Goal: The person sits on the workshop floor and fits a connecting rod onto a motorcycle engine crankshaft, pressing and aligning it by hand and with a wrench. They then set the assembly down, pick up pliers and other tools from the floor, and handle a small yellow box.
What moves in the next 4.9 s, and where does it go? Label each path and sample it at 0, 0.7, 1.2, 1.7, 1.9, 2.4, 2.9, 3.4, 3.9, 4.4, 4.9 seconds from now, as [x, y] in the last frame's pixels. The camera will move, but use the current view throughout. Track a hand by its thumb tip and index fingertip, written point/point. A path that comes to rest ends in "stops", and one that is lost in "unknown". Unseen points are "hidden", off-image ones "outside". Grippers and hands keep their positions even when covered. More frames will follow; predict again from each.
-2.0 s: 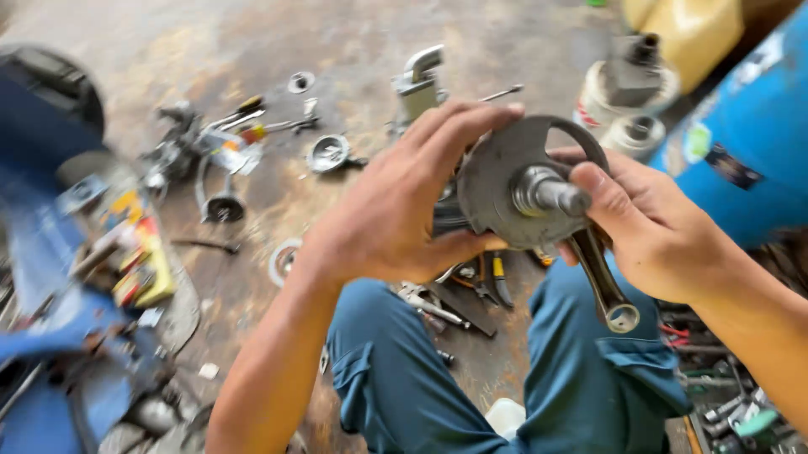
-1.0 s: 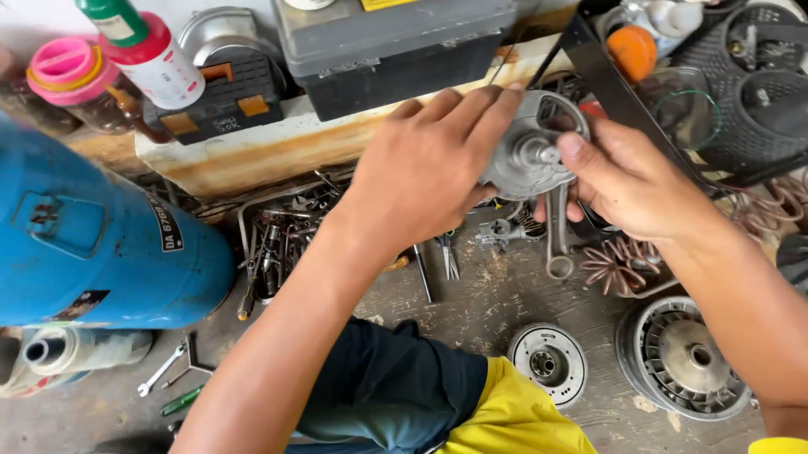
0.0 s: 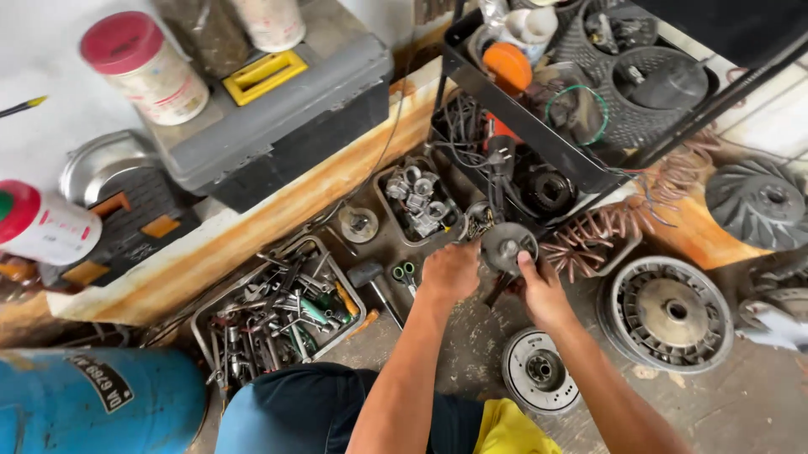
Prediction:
crankshaft with connecting rod: [508, 250] [513, 212] [487, 216] [482, 222] [480, 220] [478, 217] [510, 233] hidden hidden hidden hidden
left hand: [475, 267]/[475, 250] [466, 262]/[467, 239] [451, 268]/[449, 246] [452, 268]/[449, 247] [451, 270]/[448, 248] [448, 264]/[440, 245] [413, 235]/[423, 246] outside outside outside unknown
right hand: [510, 245]/[516, 251] [526, 209]/[524, 217] [493, 214]/[494, 228] [481, 230]/[504, 232] [483, 230]/[510, 227] [470, 242]/[501, 221] [425, 265]/[409, 238] outside outside outside outside

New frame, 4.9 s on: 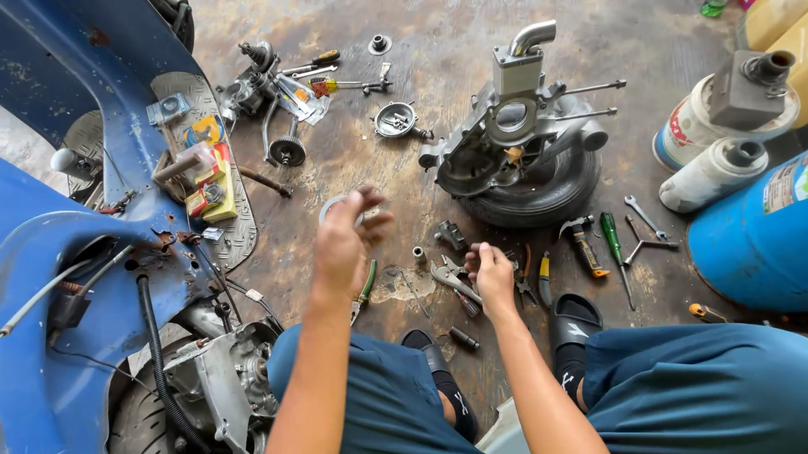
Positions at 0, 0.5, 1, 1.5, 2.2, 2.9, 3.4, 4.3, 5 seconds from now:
engine crankcase with wheel: [518, 145] [518, 145] [508, 145] [510, 140] [510, 134] [512, 135] [511, 136] [502, 148] [504, 157]
left hand: [352, 195]/[370, 187] [420, 165]/[420, 162] [445, 177]/[434, 160] [451, 179]/[442, 158] [456, 181]/[438, 151] [458, 179]/[436, 155] [442, 179]/[427, 157] [482, 133]/[464, 102] [452, 138]/[430, 112]
right hand: [485, 245]/[471, 249] [528, 213]/[521, 211] [517, 183]/[503, 196] [521, 174]/[505, 184] [532, 176]/[500, 186] [517, 167]/[501, 176] [490, 170]/[483, 170] [513, 140]/[509, 134] [488, 260]/[491, 260]

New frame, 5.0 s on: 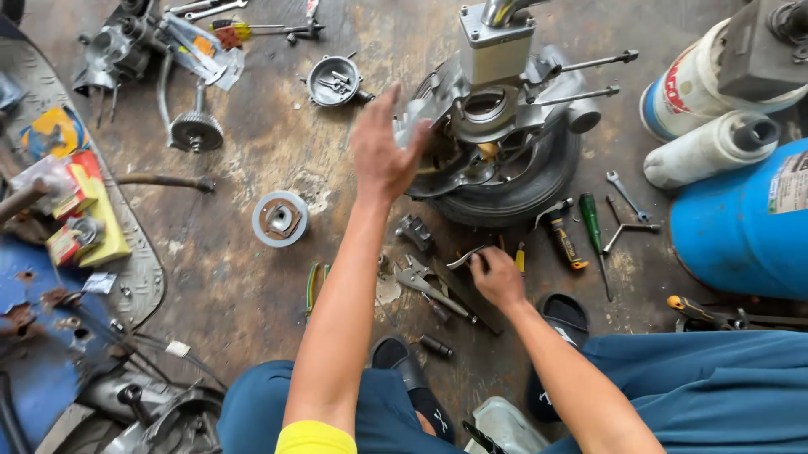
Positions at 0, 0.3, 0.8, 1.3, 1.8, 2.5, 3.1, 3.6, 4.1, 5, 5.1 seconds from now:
small silver socket: [410, 248] [410, 248] [363, 249] [321, 252] stops
small grey metal housing: [414, 231] [413, 230] [394, 226] [348, 232] stops
flat metal file: [470, 299] hidden hidden hidden [468, 294] [401, 199] [418, 213] stops
silver locking pliers: [432, 288] [432, 288] [432, 288] [432, 288] [432, 288] [432, 288] [432, 269] [378, 284] [353, 300] stops
thin metal rod: [384, 300] [384, 300] [384, 300] [384, 300] [369, 285] [357, 286] [353, 294] [326, 295] hidden hidden hidden
left hand: [433, 122]/[399, 82] [354, 216]/[348, 205] [378, 256]/[369, 250] [336, 256]/[317, 246] [385, 293]/[372, 297] [376, 293]/[370, 291] [371, 291]/[364, 291] [340, 303]/[340, 300] [369, 280]/[369, 285] [435, 326]/[418, 322] [438, 319]/[418, 317]
right hand: [475, 256]/[478, 255] [416, 244]/[420, 220] [404, 239]/[402, 217] [353, 250]/[358, 220] [457, 299]/[475, 285] [415, 242]/[420, 220] [459, 290]/[449, 259] [388, 319]/[397, 297] [412, 292]/[421, 288] [478, 281]/[499, 271] [481, 284]/[506, 273]

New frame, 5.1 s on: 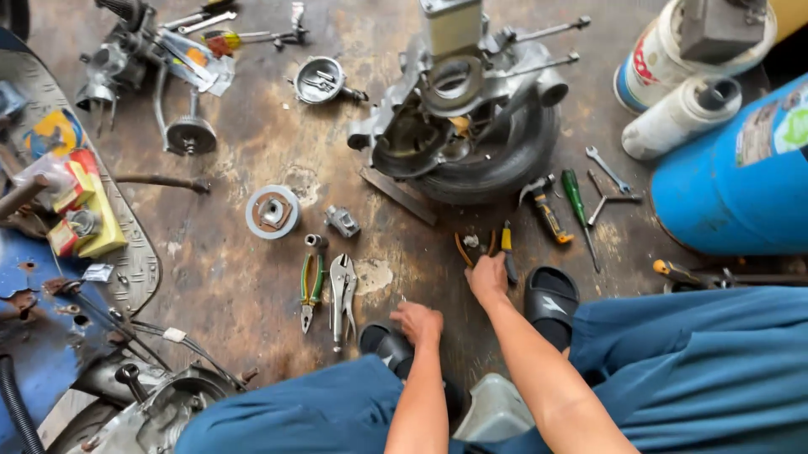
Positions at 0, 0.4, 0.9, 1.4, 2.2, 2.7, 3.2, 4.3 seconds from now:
orange-handled pliers: [478, 256] [532, 240] [642, 227] stops
yellow and black utility knife: [506, 247] [512, 240] [519, 231] [559, 203] [573, 200] stops
small claw hammer: [547, 211] [547, 211] [547, 211] [549, 206] [574, 198] [592, 194] stops
dark cylindrical socket: [424, 333] [424, 333] [424, 333] [424, 333] [424, 333] [424, 333] [544, 222] hidden
left hand: [428, 310]/[408, 309] [478, 266]/[462, 259] [518, 253]/[493, 242] [550, 228]/[529, 215] [541, 233]/[522, 210] [504, 230]/[501, 214] [497, 229]/[499, 221] [427, 98]/[392, 81]
right hand: [468, 272]/[492, 260] [513, 257]/[522, 254] [612, 245]/[622, 247] [553, 224]/[570, 221] [568, 214]/[584, 210] [483, 189]/[486, 175] [535, 229]/[548, 236] [478, 157]/[459, 151]

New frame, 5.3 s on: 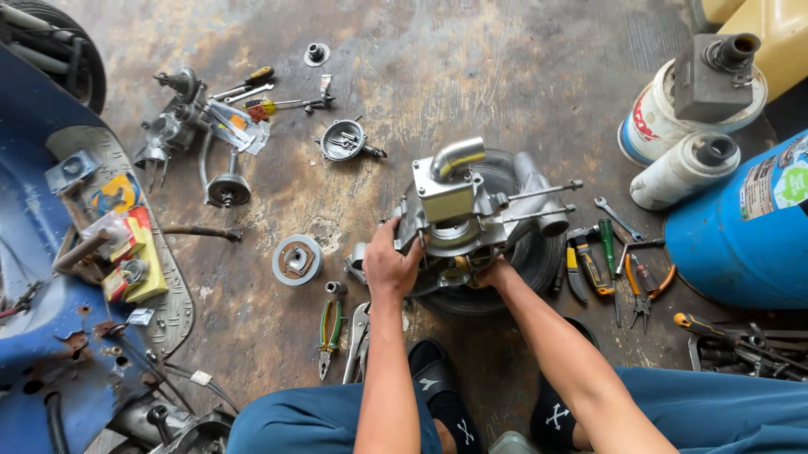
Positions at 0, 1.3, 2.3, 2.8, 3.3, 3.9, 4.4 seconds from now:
engine crankcase with wheel: [470, 233] [475, 263] stops
left hand: [427, 237]/[401, 219] [470, 288]/[428, 240] [403, 244]/[403, 230] [538, 334]/[593, 343] [572, 287]/[638, 290] [598, 301]/[637, 307] [579, 356]/[574, 344]
right hand: [483, 272]/[484, 253] [521, 274]/[514, 271] [548, 270]/[531, 294] [546, 358]/[529, 336] [655, 334]/[657, 305] [681, 315]/[668, 298] [599, 307]/[595, 296]

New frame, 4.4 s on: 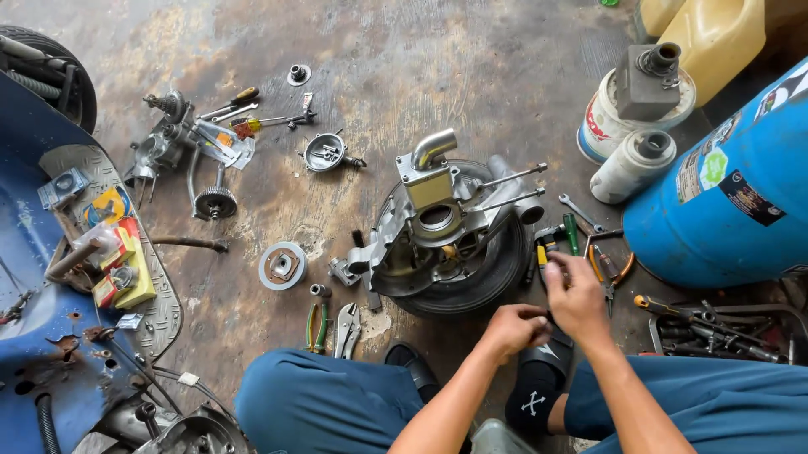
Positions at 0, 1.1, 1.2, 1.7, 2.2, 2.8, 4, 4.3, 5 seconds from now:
small yellow and red box: [116, 247] [116, 247] [116, 247] [116, 247] [116, 247] [116, 247] [139, 262] [151, 260] [243, 257]
left hand: [545, 320]/[541, 311] [456, 268]/[436, 253] [456, 253]/[438, 244] [455, 249]/[439, 243] [378, 310]/[361, 291] [119, 307]/[101, 318] [101, 282]/[102, 288] [98, 278]/[102, 282] [188, 277]/[193, 268]
right hand: [556, 265]/[552, 257] [487, 270]/[482, 259] [481, 273]/[477, 261] [465, 275]/[465, 265] [401, 291]/[390, 286] [150, 314]/[144, 302] [101, 285]/[78, 244] [124, 272]/[117, 248] [245, 240]/[231, 256]

